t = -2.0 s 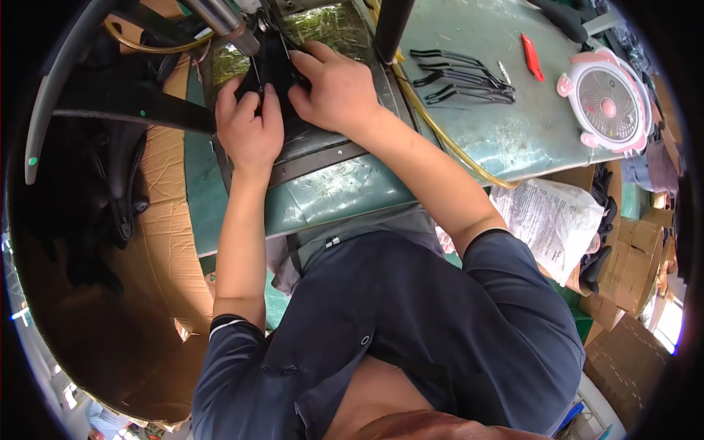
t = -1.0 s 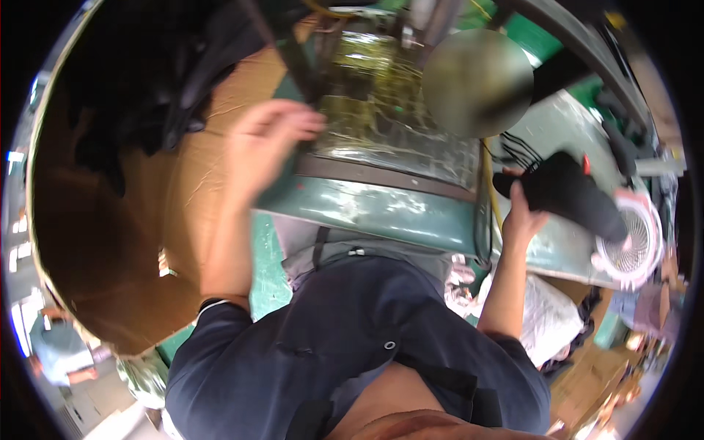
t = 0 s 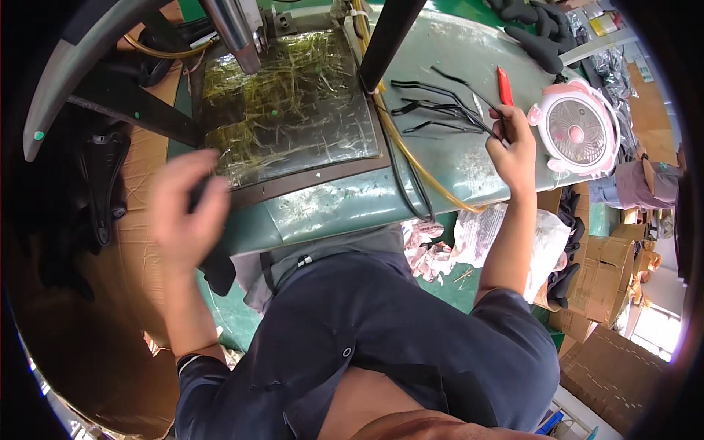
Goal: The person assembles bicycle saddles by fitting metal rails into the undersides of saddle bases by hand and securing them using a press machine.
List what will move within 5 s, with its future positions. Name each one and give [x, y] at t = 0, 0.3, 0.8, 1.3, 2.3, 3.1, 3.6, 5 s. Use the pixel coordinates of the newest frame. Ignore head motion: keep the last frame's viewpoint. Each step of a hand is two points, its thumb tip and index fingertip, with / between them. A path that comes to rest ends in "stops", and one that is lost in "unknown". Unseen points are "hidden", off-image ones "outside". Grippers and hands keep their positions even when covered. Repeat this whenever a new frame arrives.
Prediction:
black bicycle saddle: [212, 242] [256, 217] [295, 193] [299, 186] [286, 190] [269, 94] [291, 104] outside
black metal saddle rail: [468, 104] [443, 118] [321, 182] [306, 195] [282, 196] [264, 78] hidden hidden
left hand: [213, 178]/[205, 161] [294, 200]/[284, 159] [272, 178]/[247, 159] [222, 171]/[231, 157] [226, 170]/[236, 158] [264, 113]/[252, 127] [257, 119]/[233, 104] [153, 89]/[143, 74]
right hand: [487, 136]/[489, 107] [454, 151]/[458, 114] [346, 206]/[332, 149] [319, 217]/[299, 172] [275, 177]/[279, 171] [287, 111]/[291, 71] [274, 112]/[303, 70] [434, 123]/[436, 92]

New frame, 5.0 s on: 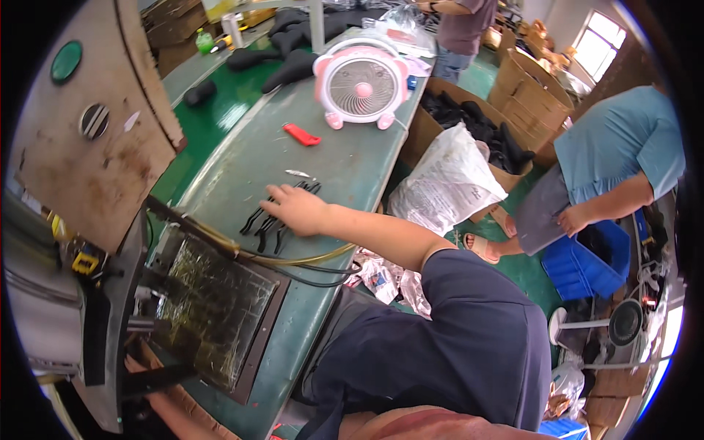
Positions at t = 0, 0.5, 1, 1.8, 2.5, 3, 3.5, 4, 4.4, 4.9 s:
black bicycle saddle: hidden hidden hidden [243, 359] [259, 337] [259, 338] [260, 339] [256, 341] [264, 345] [279, 352]
black metal saddle rail: hidden [288, 223] [310, 222] [268, 282] [259, 340] [262, 340] [257, 350] [251, 349] [255, 352] [269, 356]
left hand: [142, 359]/[126, 354] [140, 339]/[124, 335] [131, 387]/[128, 391] [229, 383]/[208, 385] [207, 356]/[208, 343] [207, 357]/[209, 344] [206, 359]/[210, 345] [208, 358]/[209, 346] [230, 367]/[221, 356] [256, 359]/[249, 364]
right hand: [289, 220]/[267, 205] [309, 217]/[292, 204] [333, 237]/[313, 212] [289, 301]/[266, 270] [263, 327]/[250, 327] [266, 328]/[255, 328] [264, 340]/[251, 341] [253, 342]/[244, 349] [251, 355]/[247, 353] [263, 360]/[238, 350]

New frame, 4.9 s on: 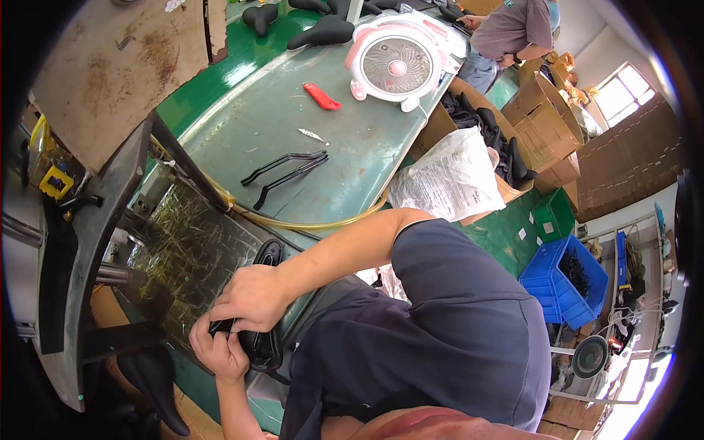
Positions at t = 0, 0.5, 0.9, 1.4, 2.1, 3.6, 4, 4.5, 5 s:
black bicycle saddle: [259, 324] [200, 289] [172, 277] [178, 278] [264, 137] hidden hidden hidden hidden
black bicycle saddle: [152, 383] [152, 383] [152, 383] [152, 383] [152, 383] [235, 365] [237, 338] stops
black metal saddle rail: [248, 328] [197, 294] [160, 264] [170, 270] hidden hidden hidden hidden hidden
black metal saddle rail: [286, 174] [286, 174] [286, 174] [286, 174] hidden [260, 269] [253, 317] [249, 336] [241, 340]
left hand: [233, 330]/[223, 334] [210, 312]/[204, 315] [175, 288]/[176, 298] [179, 288]/[157, 290] [177, 349]/[174, 336] [219, 359]/[195, 354] [203, 328]/[192, 324] [191, 344]/[193, 330] [191, 341]/[194, 328]
right hand: [241, 333]/[215, 318] [223, 301]/[201, 262] [189, 276]/[174, 254] [182, 283]/[176, 232] [266, 193]/[270, 171] [290, 278]/[254, 251] [265, 311]/[244, 301] [256, 321]/[241, 320] [243, 323]/[228, 328]

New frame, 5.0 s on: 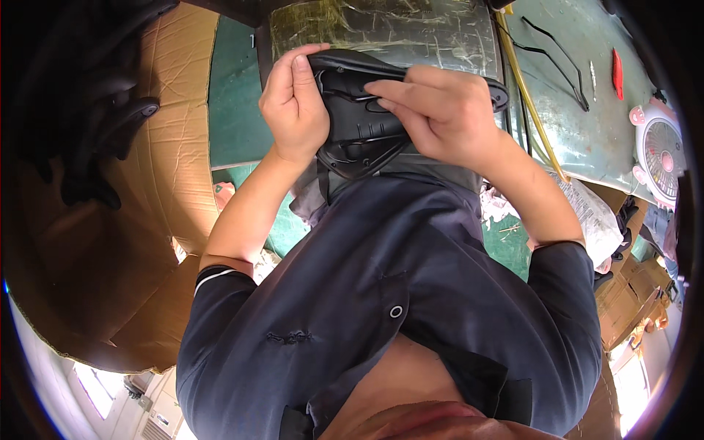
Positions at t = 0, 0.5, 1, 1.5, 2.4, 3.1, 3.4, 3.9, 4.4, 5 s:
black bicycle saddle: [368, 110] [377, 40] outside outside hidden hidden hidden hidden hidden hidden
black bicycle saddle: hidden hidden hidden hidden hidden [160, 105] [400, 79] [392, 90] [392, 96] [387, 102]
black metal saddle rail: [368, 115] [368, 20] outside outside hidden hidden hidden hidden hidden hidden
black metal saddle rail: [550, 60] [550, 60] [550, 60] [550, 60] [550, 60] [578, 75] [535, 66] [422, 115] [399, 114] [389, 108]
left hand: [297, 56]/[316, 48] [352, 53]/[332, 53] outside outside [145, 119]/[143, 94] [193, 109]/[165, 63] [403, 92]/[415, 43] [345, 49]/[329, 28] [295, 39]/[324, 31] [309, 40]/[330, 34]
right hand: [392, 103]/[373, 89] [388, 40]/outside outside outside [564, 28]/[565, 13] [574, 115]/[589, 89] [532, 116]/[554, 75] [447, 112]/[441, 91] [424, 104]/[411, 87] [412, 98]/[395, 82]

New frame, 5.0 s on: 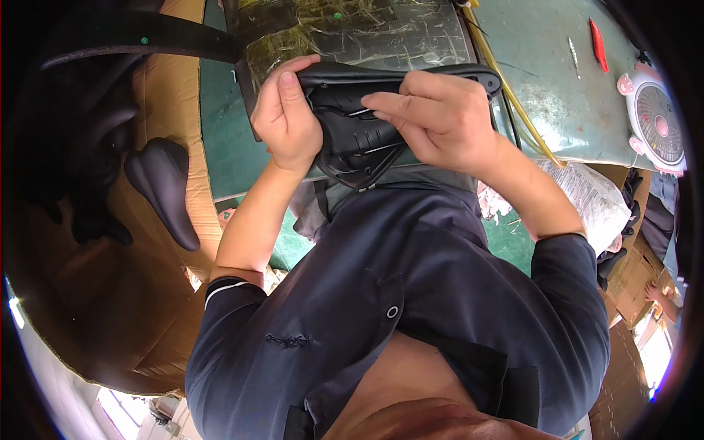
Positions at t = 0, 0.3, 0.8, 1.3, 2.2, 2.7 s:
black bicycle saddle: [368, 119] [374, 119] [344, 25] outside [563, 80] hidden
black metal saddle rail: [368, 126] [382, 123] [346, 0] outside hidden hidden
left hand: [283, 71]/[304, 61] [330, 97]/[320, 63] [341, 48]/[304, 40] [316, 6]/[301, 13] [464, 130]/[461, 107] [502, 235]/[511, 228]
right hand: [390, 113]/[370, 101] [375, 104]/[362, 93] [375, 45]/[373, 5] [341, 4]/outside [532, 113]/[561, 82] [561, 77]/[575, 70]

